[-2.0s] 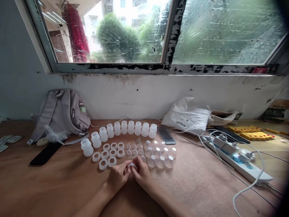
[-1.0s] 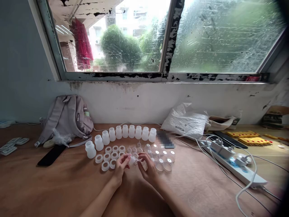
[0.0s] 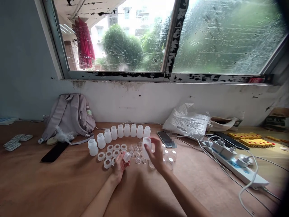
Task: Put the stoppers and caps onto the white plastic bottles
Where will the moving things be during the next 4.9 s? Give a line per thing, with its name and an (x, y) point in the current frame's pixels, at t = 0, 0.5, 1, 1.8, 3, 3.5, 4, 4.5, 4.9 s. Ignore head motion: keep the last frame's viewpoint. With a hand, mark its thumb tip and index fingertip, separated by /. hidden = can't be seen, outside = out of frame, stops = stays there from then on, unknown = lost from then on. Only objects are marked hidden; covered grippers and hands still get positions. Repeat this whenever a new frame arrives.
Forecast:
white screw ring with clear teat: (127, 157) (128, 157) (128, 156) (130, 157) (130, 157) (128, 159) (125, 164) (126, 165) (129, 158)
white plastic bottle: (146, 148) (132, 163) (133, 163) (137, 171) (138, 170) (137, 172) (133, 180) (134, 182) (131, 172)
left hand: (125, 152)/(126, 155) (126, 152)/(126, 153) (128, 154)/(127, 154) (127, 155)/(128, 151) (126, 156)/(128, 152) (128, 157)/(131, 152) (128, 165)/(129, 165) (128, 165)/(130, 165) (127, 155)/(132, 154)
right hand: (146, 145)/(150, 140) (130, 169)/(132, 156) (135, 168)/(132, 156) (132, 172)/(133, 162) (136, 161)/(131, 166) (136, 160)/(130, 171) (129, 180)/(126, 166) (129, 179)/(123, 172) (138, 159)/(133, 160)

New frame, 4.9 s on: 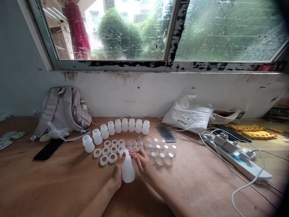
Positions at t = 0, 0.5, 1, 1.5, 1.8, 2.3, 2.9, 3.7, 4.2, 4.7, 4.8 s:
white screw ring with clear teat: (126, 155) (124, 152) (133, 153) (138, 152) (138, 151) (137, 154) (139, 155) (156, 124) stops
white plastic bottle: (128, 171) (126, 168) (130, 167) (133, 166) (133, 165) (132, 166) (132, 166) (153, 130) stops
white screw ring: (121, 149) (121, 149) (121, 149) (121, 149) (121, 149) (121, 149) (121, 149) (121, 149) (122, 152) (130, 156) (132, 159)
clear dome cap: (152, 158) (152, 158) (148, 142) (141, 147) (140, 148) (140, 150) (142, 152) (157, 121) stops
left hand: (124, 152)/(130, 151) (131, 156)/(131, 156) (137, 162)/(133, 155) (139, 165)/(137, 156) (139, 164)/(137, 156) (139, 166)/(137, 158) (141, 169)/(133, 155) (118, 153)/(120, 148) (123, 157)/(124, 154) (131, 160)/(130, 154) (132, 163)/(131, 153)
right hand: (135, 156)/(130, 157) (152, 154)/(153, 150) (150, 143)/(151, 138) (144, 146)/(143, 142) (142, 149)/(141, 144) (140, 151)/(140, 149) (139, 157)/(141, 149) (154, 124)/(157, 120) (148, 136)/(148, 133) (136, 161)/(134, 160) (136, 164)/(134, 164)

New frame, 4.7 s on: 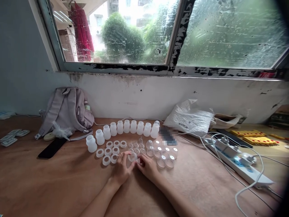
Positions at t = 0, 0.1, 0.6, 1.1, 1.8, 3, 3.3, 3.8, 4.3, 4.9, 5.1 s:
white plastic bottle: (147, 130) (147, 130) (147, 130) (147, 130) (147, 130) (147, 130) (147, 129) (147, 146) (138, 159) stops
white screw ring: (132, 157) (134, 160) (133, 163) (134, 164) (138, 163) (130, 154) (130, 157) (131, 156) (131, 152) (129, 154) (129, 154)
clear silicone teat: (138, 160) (138, 161) (134, 162) (134, 163) (138, 162) (129, 154) (128, 156) (130, 156) hidden hidden hidden
left hand: (133, 161)/(132, 155) (135, 163)/(133, 154) (136, 167)/(136, 158) (135, 162)/(135, 161) (138, 166)/(139, 162) (127, 151)/(129, 152) (126, 151)/(127, 156) (128, 152)/(129, 155) (128, 148)/(130, 151) stops
right hand: (138, 162)/(136, 161) (138, 165)/(136, 165) (143, 162)/(138, 157) (143, 163)/(137, 157) (140, 163)/(140, 163) (143, 145)/(142, 138) (147, 129)/(147, 125) (153, 140)/(152, 138) (135, 166)/(137, 150) (139, 164)/(138, 153) (139, 164)/(138, 152)

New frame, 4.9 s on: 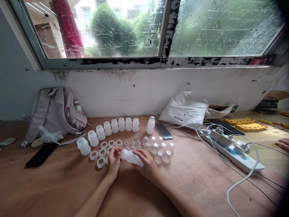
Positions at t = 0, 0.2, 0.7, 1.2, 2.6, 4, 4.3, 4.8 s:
white plastic bottle: (133, 158) (133, 158) (133, 159) (134, 159) (135, 163) (131, 170) (130, 170) (126, 159)
white screw ring: (123, 154) (123, 154) (123, 154) (124, 154) (125, 155) (123, 159) (123, 158) (121, 147)
clear silicone teat: hidden hidden (121, 152) (121, 152) (122, 152) (120, 155) (119, 154) (119, 141)
left hand: (121, 149)/(121, 151) (122, 149)/(122, 151) (121, 149)/(122, 151) (121, 151)/(122, 147) (123, 150)/(122, 149) (125, 154)/(127, 156) (125, 155)/(126, 156) (127, 155)/(128, 150)
right hand: (135, 163)/(132, 152) (135, 164)/(133, 151) (134, 165)/(133, 151) (133, 165)/(133, 154) (133, 162)/(132, 156) (129, 169)/(130, 160) (131, 164)/(132, 159) (144, 150)/(142, 144)

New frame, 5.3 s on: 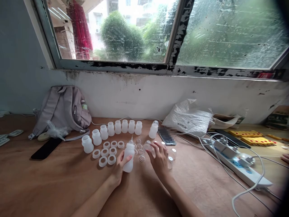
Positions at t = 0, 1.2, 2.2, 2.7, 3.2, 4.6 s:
white plastic bottle: (129, 160) (130, 164) (127, 162) (128, 162) (128, 162) (145, 130)
white screw ring: (130, 147) (140, 156) (138, 157) (139, 157) (138, 158) (147, 124)
clear silicone teat: (131, 141) (144, 154) (142, 156) (143, 156) (142, 156) (148, 121)
clear dome cap: (147, 148) (144, 154) (143, 155) (144, 156) (143, 156) (147, 121)
left hand: (131, 155)/(132, 153) (135, 161)/(134, 156) (128, 153)/(131, 154) (129, 156)/(131, 155) (129, 159)/(131, 157) (121, 156)/(122, 150)
right hand: (148, 150)/(149, 145) (148, 152)/(145, 149) (145, 154)/(145, 152) (145, 154)/(147, 153) (144, 156)/(146, 154) (146, 122)/(147, 119)

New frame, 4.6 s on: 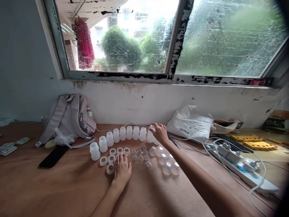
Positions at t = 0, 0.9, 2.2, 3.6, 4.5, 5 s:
white screw ring: (119, 166) (133, 166) (140, 169) (143, 167) (144, 170) (139, 164)
clear silicone teat: (149, 165) (149, 165) (141, 168) (143, 167) (142, 167) (138, 162)
left hand: (128, 163)/(129, 157) (136, 171)/(139, 170) (143, 173)/(142, 164) (143, 171)/(145, 164) (142, 165)/(140, 161) (137, 161)/(137, 162)
right hand: (150, 128)/(151, 126) (152, 128)/(151, 124) (149, 168)/(144, 162) (145, 168)/(146, 169) (148, 170)/(144, 165) (145, 168)/(144, 162)

